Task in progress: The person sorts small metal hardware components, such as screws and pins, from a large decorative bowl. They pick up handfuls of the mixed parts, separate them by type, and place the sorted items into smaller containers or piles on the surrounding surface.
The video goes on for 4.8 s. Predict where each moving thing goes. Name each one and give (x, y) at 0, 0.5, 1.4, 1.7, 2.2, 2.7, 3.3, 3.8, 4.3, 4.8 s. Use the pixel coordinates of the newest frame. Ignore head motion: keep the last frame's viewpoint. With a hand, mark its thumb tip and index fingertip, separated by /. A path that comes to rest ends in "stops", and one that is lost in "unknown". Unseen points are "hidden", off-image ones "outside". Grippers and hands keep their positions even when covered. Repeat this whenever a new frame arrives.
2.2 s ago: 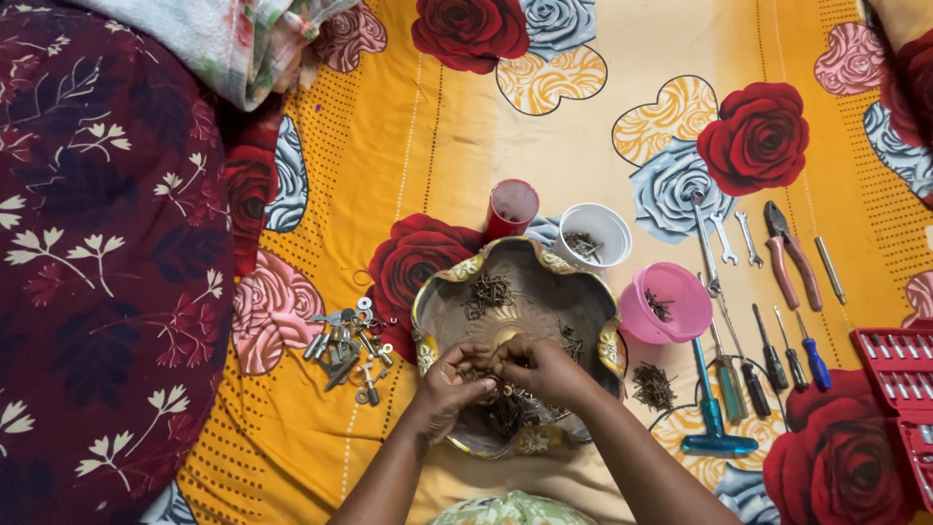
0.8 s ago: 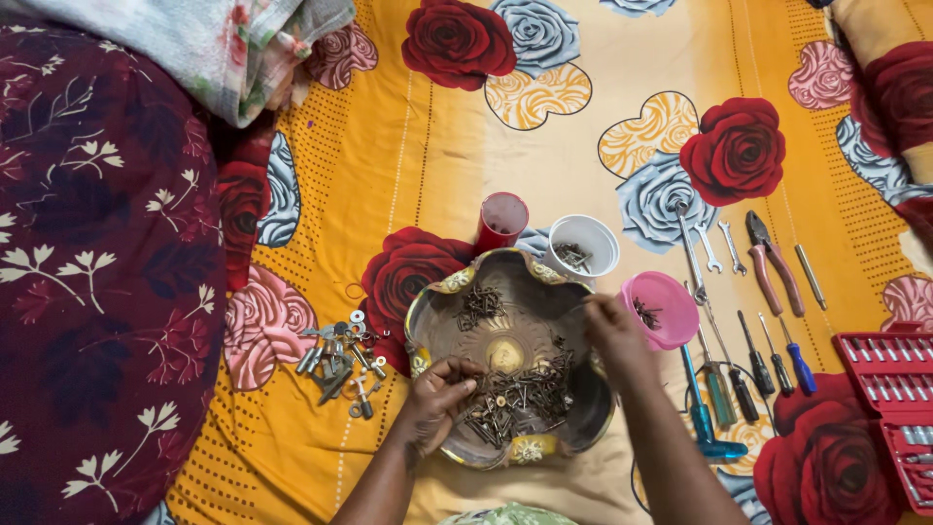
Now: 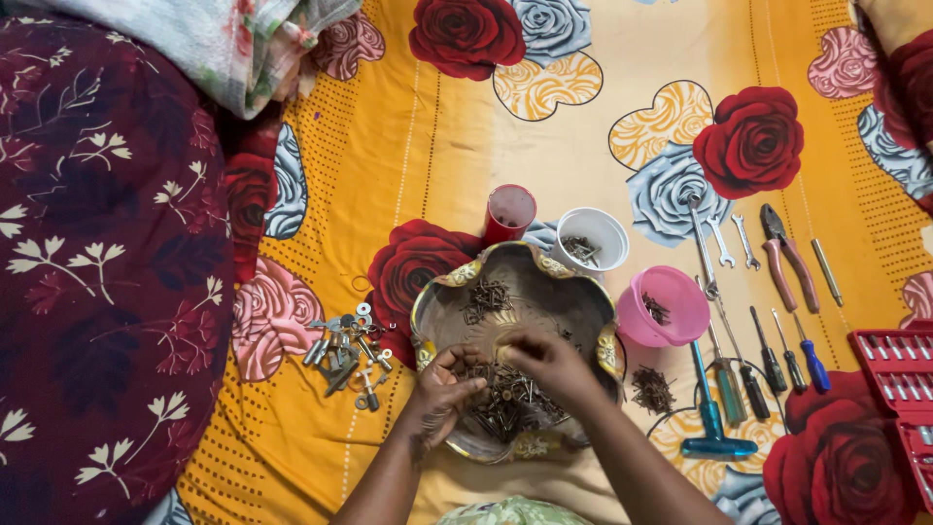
left hand: (480, 380)/(477, 350) (476, 372)/(475, 350) (471, 373)/(471, 344) (473, 372)/(466, 338) (464, 363)/(465, 341) (472, 369)/(467, 340) stops
right hand: (508, 354)/(503, 345) (506, 349)/(497, 350) (526, 298)/(518, 292) (498, 357)/(488, 351) (489, 372)/(483, 366) (477, 387)/(484, 361) (492, 370)/(487, 367) (487, 373)/(487, 361) (495, 364)/(490, 359) (502, 360)/(491, 360)

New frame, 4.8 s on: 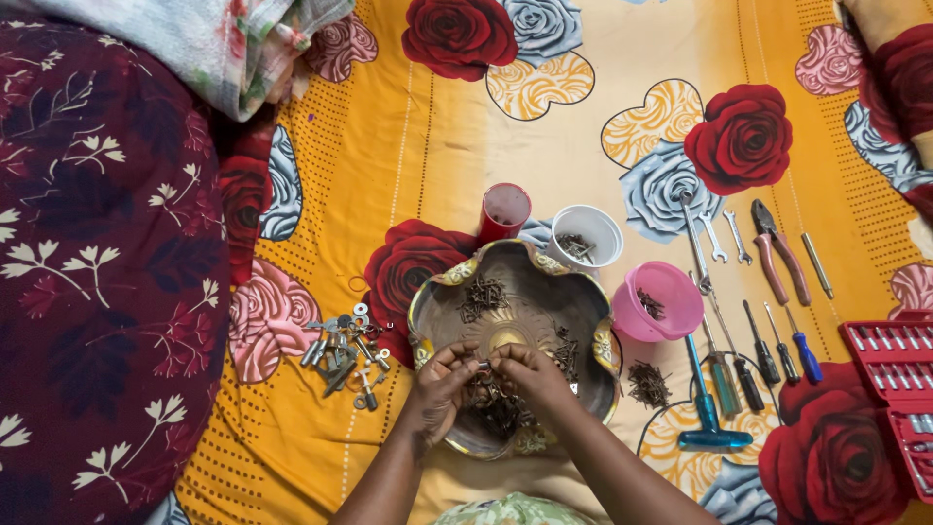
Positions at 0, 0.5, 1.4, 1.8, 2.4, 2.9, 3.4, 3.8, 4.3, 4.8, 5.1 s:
handful of small dark nails and screws: (474, 372) (475, 374) (475, 373) (477, 373) (482, 372) (484, 375) (488, 371) (490, 373) (494, 376) (497, 370) (505, 372)
left hand: (472, 363)/(475, 345) (471, 364)/(474, 347) (460, 359)/(476, 352) (463, 359)/(475, 349) (473, 366)/(476, 346) (476, 370)/(475, 345) (478, 371)/(477, 347) (480, 367)/(481, 351) (488, 372)/(488, 352) (485, 362)/(493, 356) (488, 354)/(498, 354)
right hand: (499, 361)/(489, 362) (489, 364)/(484, 361) (540, 326)/(504, 335) (554, 322)/(506, 334) (533, 334)/(512, 346) (544, 327)/(505, 338) (544, 334)/(516, 347) (522, 356)/(507, 353) (508, 357)/(497, 359) (533, 347)/(523, 349) (527, 359)/(524, 353)

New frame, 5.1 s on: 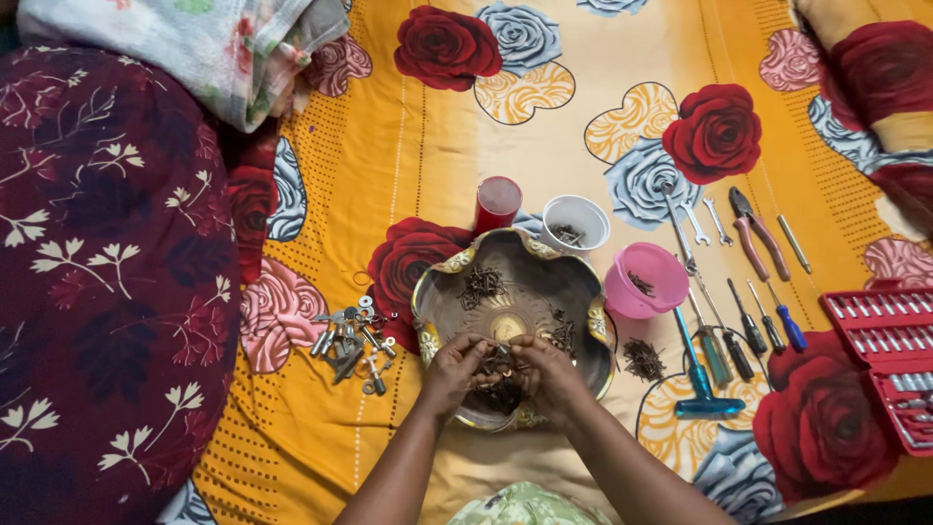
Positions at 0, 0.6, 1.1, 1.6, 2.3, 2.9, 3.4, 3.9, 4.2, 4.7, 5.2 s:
left hand: (482, 344)/(491, 344) (488, 341)/(497, 341) (489, 344)/(498, 343) (466, 343)/(479, 337) (470, 356)/(473, 359) (471, 340)/(478, 339) (477, 348)/(485, 339) (481, 355)/(489, 345) (484, 353)/(492, 346) (471, 346)/(478, 342) (458, 333)/(464, 331)

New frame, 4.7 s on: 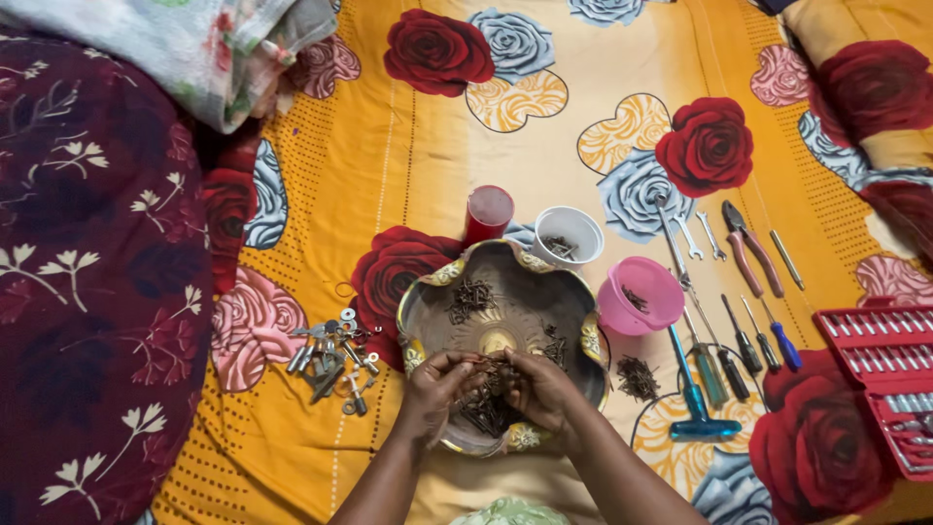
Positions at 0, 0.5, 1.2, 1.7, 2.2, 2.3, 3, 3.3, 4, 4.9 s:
handful of small dark nails and screws: (499, 375) (501, 378) (518, 380) (525, 382) (514, 381) (512, 377) (502, 381) (505, 377) (501, 370) (499, 379)
left hand: (466, 364)/(473, 360) (453, 351)/(459, 348) (379, 333)/(378, 325) (296, 341)/(287, 316) (326, 337)/(331, 320) (342, 337)/(347, 314) (473, 373)/(475, 344) (467, 362)/(471, 356) (469, 371)/(478, 356) (478, 366)/(483, 361)

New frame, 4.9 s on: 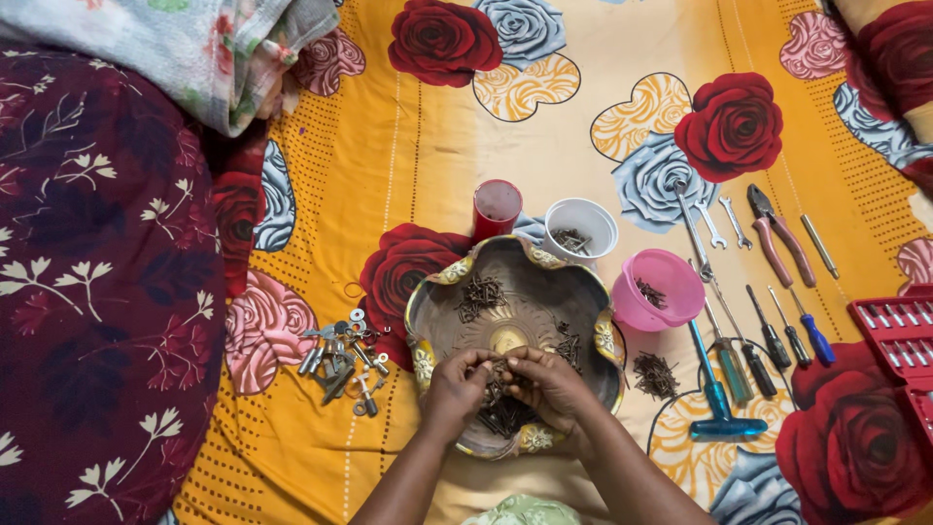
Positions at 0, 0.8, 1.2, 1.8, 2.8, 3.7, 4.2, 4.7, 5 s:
handful of small dark nails and screws: (512, 378) (532, 375) (533, 375) (525, 372) (523, 383) (525, 383) (527, 385) (527, 371) (519, 372)
left hand: (489, 364)/(495, 359) (428, 293)/(447, 306) (452, 307)/(458, 304) (490, 354)/(498, 351) (500, 360)/(496, 354) (479, 333)/(478, 322) (455, 313)/(454, 299) (491, 349)/(491, 338) (520, 390)/(512, 353)
right hand: (514, 359)/(504, 357) (535, 357)/(528, 355) (533, 351)/(525, 352) (529, 349)/(511, 350) (522, 360)/(514, 366) (527, 355)/(519, 364) (528, 358)/(520, 365) (539, 344)/(512, 344) (541, 342)/(509, 339)

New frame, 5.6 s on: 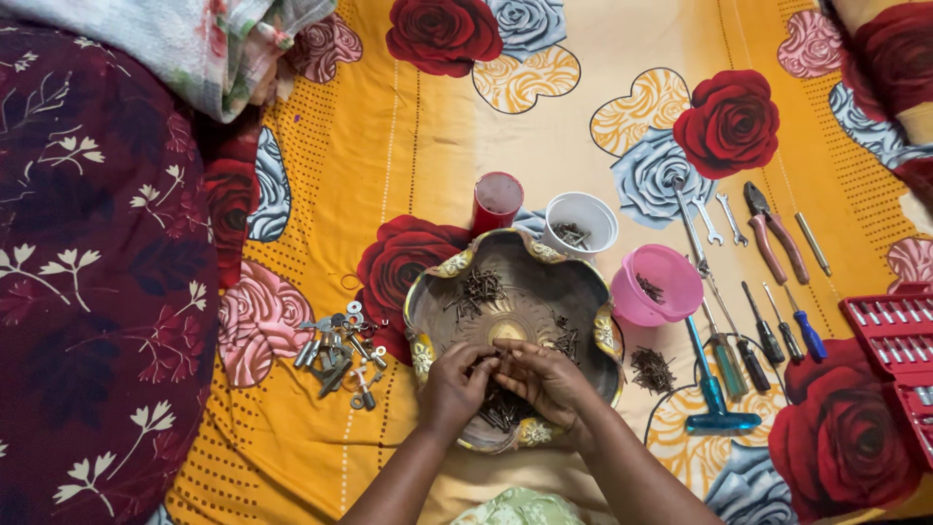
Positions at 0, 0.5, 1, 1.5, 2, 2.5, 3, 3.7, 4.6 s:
handful of small dark nails and screws: (497, 369) (485, 364) (495, 369) (498, 374) (494, 369) (494, 375) (477, 373) (473, 363) (497, 367)
left hand: (492, 362)/(491, 352) (469, 347)/(484, 346) (495, 356)/(502, 358) (491, 358)/(503, 358) (496, 365)/(500, 359) (495, 370)/(497, 364) (463, 336)/(492, 327) (445, 322)/(482, 314) (488, 353)/(494, 322)
right hand: (518, 352)/(498, 342) (513, 367)/(505, 362) (509, 367)/(503, 350) (514, 369)/(513, 360) (517, 370)/(515, 362) (541, 361)/(530, 356) (550, 293)/(543, 267) (529, 317)/(519, 307) (514, 354)/(506, 346)

